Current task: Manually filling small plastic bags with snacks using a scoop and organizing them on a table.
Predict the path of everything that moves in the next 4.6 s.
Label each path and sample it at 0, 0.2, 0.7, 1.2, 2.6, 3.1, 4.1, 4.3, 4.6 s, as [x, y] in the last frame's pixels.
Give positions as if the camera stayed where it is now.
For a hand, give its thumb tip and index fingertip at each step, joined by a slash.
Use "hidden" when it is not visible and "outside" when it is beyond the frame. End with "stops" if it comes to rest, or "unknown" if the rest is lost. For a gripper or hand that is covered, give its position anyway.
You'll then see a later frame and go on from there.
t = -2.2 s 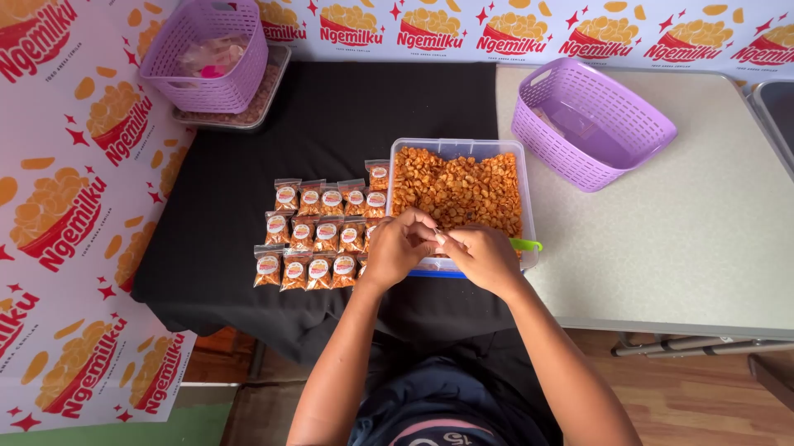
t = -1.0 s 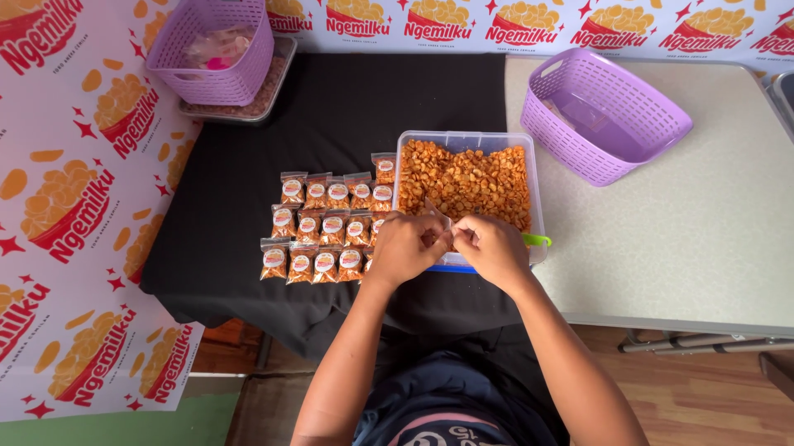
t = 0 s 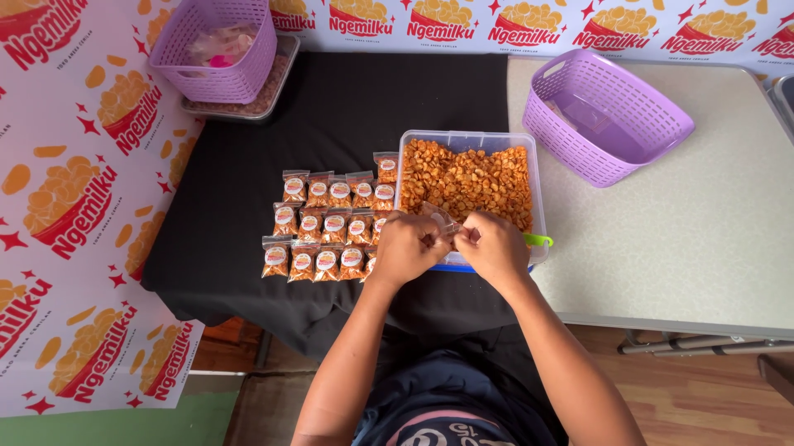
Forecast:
small clear plastic zip bag: [439, 221] [440, 216] [447, 219] [448, 222] [440, 205] stops
green plastic scoop: [535, 239] [535, 239] [535, 239] [535, 239] [509, 236] [497, 241] [490, 232] stops
left hand: [444, 238]/[433, 246] [446, 240]/[436, 243] [452, 246]/[469, 184] [458, 248]/[465, 202] [459, 226]/[443, 187] stops
right hand: [462, 231]/[472, 241] [464, 229]/[472, 238] [465, 220]/[469, 232] [465, 219]/[464, 224] [522, 236]/[517, 234] [513, 244]/[505, 237] [497, 238]/[492, 229] [499, 236]/[491, 224] [491, 240]/[484, 228]

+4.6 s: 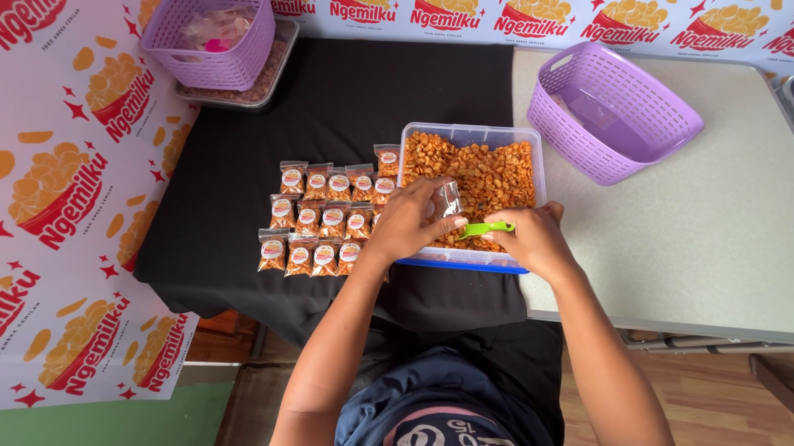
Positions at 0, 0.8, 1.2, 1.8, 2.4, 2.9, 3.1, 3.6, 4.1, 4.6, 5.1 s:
green plastic scoop: [486, 228] [503, 209] [496, 199] [471, 204] [467, 204] [455, 209] [451, 206] [453, 200] [448, 207] [452, 208] [455, 206]
right hand: [493, 237]/[486, 224] [508, 217]/[506, 205] [505, 207]/[500, 193] [478, 212]/[469, 197] [473, 211]/[463, 198] [469, 214]/[454, 204] [467, 207]/[451, 208] [469, 206]/[461, 201] [463, 212]/[452, 206] [468, 212]/[457, 207] [469, 213]/[460, 202]

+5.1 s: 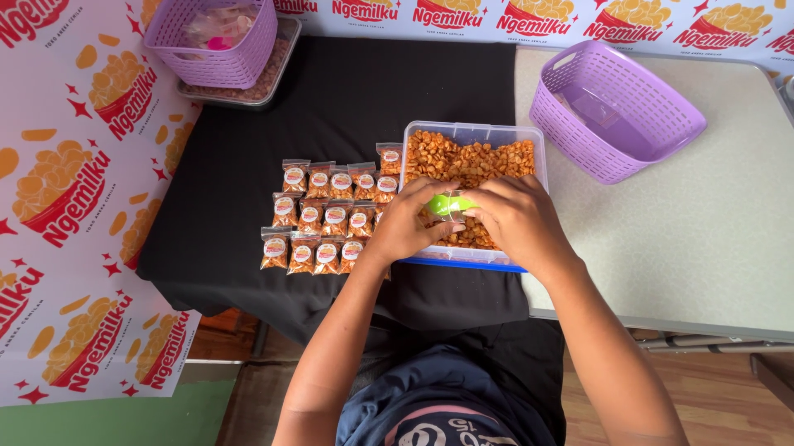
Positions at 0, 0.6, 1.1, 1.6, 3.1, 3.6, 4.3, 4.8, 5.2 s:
green plastic scoop: [459, 203] [484, 196] [496, 220] [491, 221] [481, 216] [501, 197] [496, 200] [477, 202] [463, 198]
right hand: [473, 210]/[464, 199] [494, 208]/[488, 186] [508, 226]/[499, 208] [501, 224]/[496, 217] [481, 222]/[477, 209] [512, 207]/[505, 194] [510, 211]/[502, 194] [490, 211]/[481, 198] [468, 201]/[471, 207]

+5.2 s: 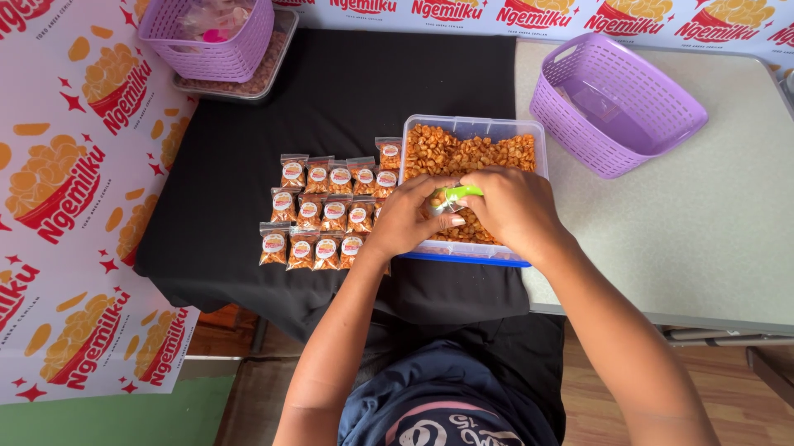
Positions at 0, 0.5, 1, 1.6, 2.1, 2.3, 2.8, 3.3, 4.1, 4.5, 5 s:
small clear plastic zip bag: [442, 202] [443, 203] [445, 203] [444, 202] [444, 203] [445, 203] [439, 206] [437, 207] [431, 186] [431, 187] [436, 192]
green plastic scoop: [462, 192] [456, 188] [460, 189] [456, 186] [454, 191] [455, 190] [451, 199] [453, 200] [495, 166] [475, 196] [485, 207]
left hand: [461, 226]/[455, 184] [461, 223]/[456, 185] [461, 225]/[457, 182] [461, 226]/[456, 181] [460, 227]/[454, 184] [460, 226]/[454, 183] [460, 226]/[457, 183] [458, 226]/[455, 187] [442, 196]/[446, 177] [441, 197]/[441, 176] [451, 210]/[444, 177]
right hand: [466, 196]/[470, 201] [459, 192]/[457, 185] [466, 193]/[462, 187] [460, 187]/[453, 175] [461, 192]/[449, 178] [461, 192]/[449, 178] [456, 205]/[451, 194] [461, 207]/[453, 196] [502, 172]/[504, 163] [484, 203]/[483, 189] [491, 204]/[495, 186]

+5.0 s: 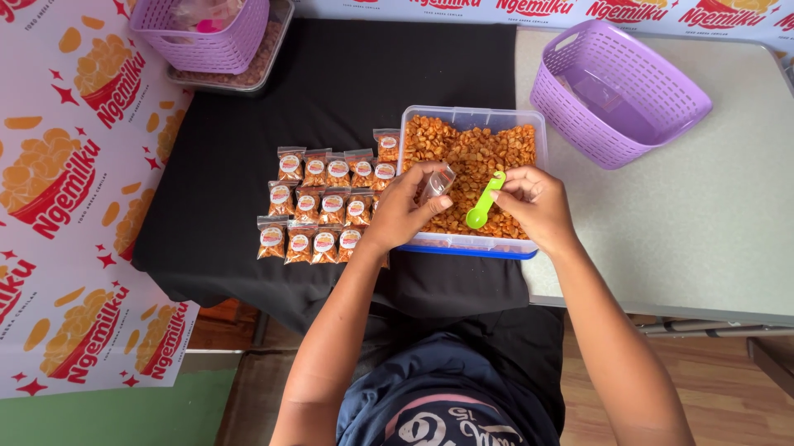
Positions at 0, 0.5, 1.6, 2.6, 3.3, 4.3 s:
green plastic scoop: [486, 199] [486, 200] [476, 206] [482, 202] [507, 174] [478, 178]
right hand: [492, 196]/[496, 178] [494, 197]/[504, 170] [488, 203]/[487, 188] [499, 190]/[501, 177] [534, 167]/[539, 154] [496, 175]/[503, 160]

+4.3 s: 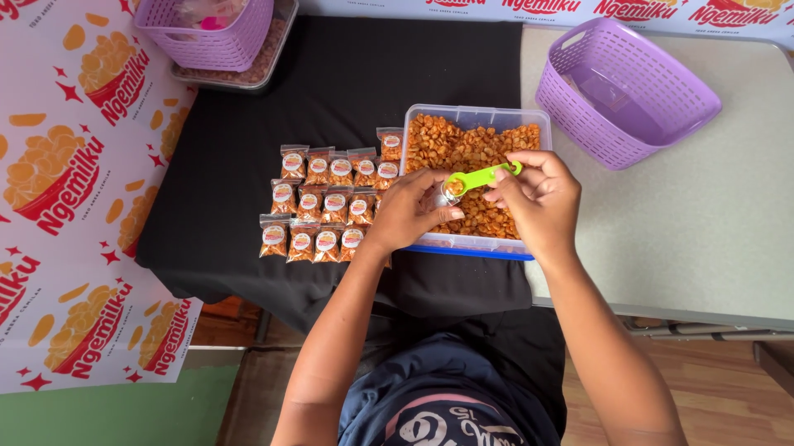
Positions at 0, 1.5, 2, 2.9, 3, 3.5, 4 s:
green plastic scoop: [481, 177] [458, 195] [450, 200] [445, 203] [445, 203] [495, 174] [473, 200]
left hand: [462, 215]/[454, 179] [465, 222]/[463, 164] [459, 215]/[449, 185] [452, 217]/[445, 189] [452, 216]/[445, 188] [454, 203]/[442, 188] [455, 203]/[439, 193]
right hand: [500, 175]/[508, 159] [475, 197]/[469, 183] [466, 205]/[462, 197] [456, 206]/[449, 196] [456, 206]/[449, 198] [519, 176]/[526, 164] [489, 192]/[486, 178]

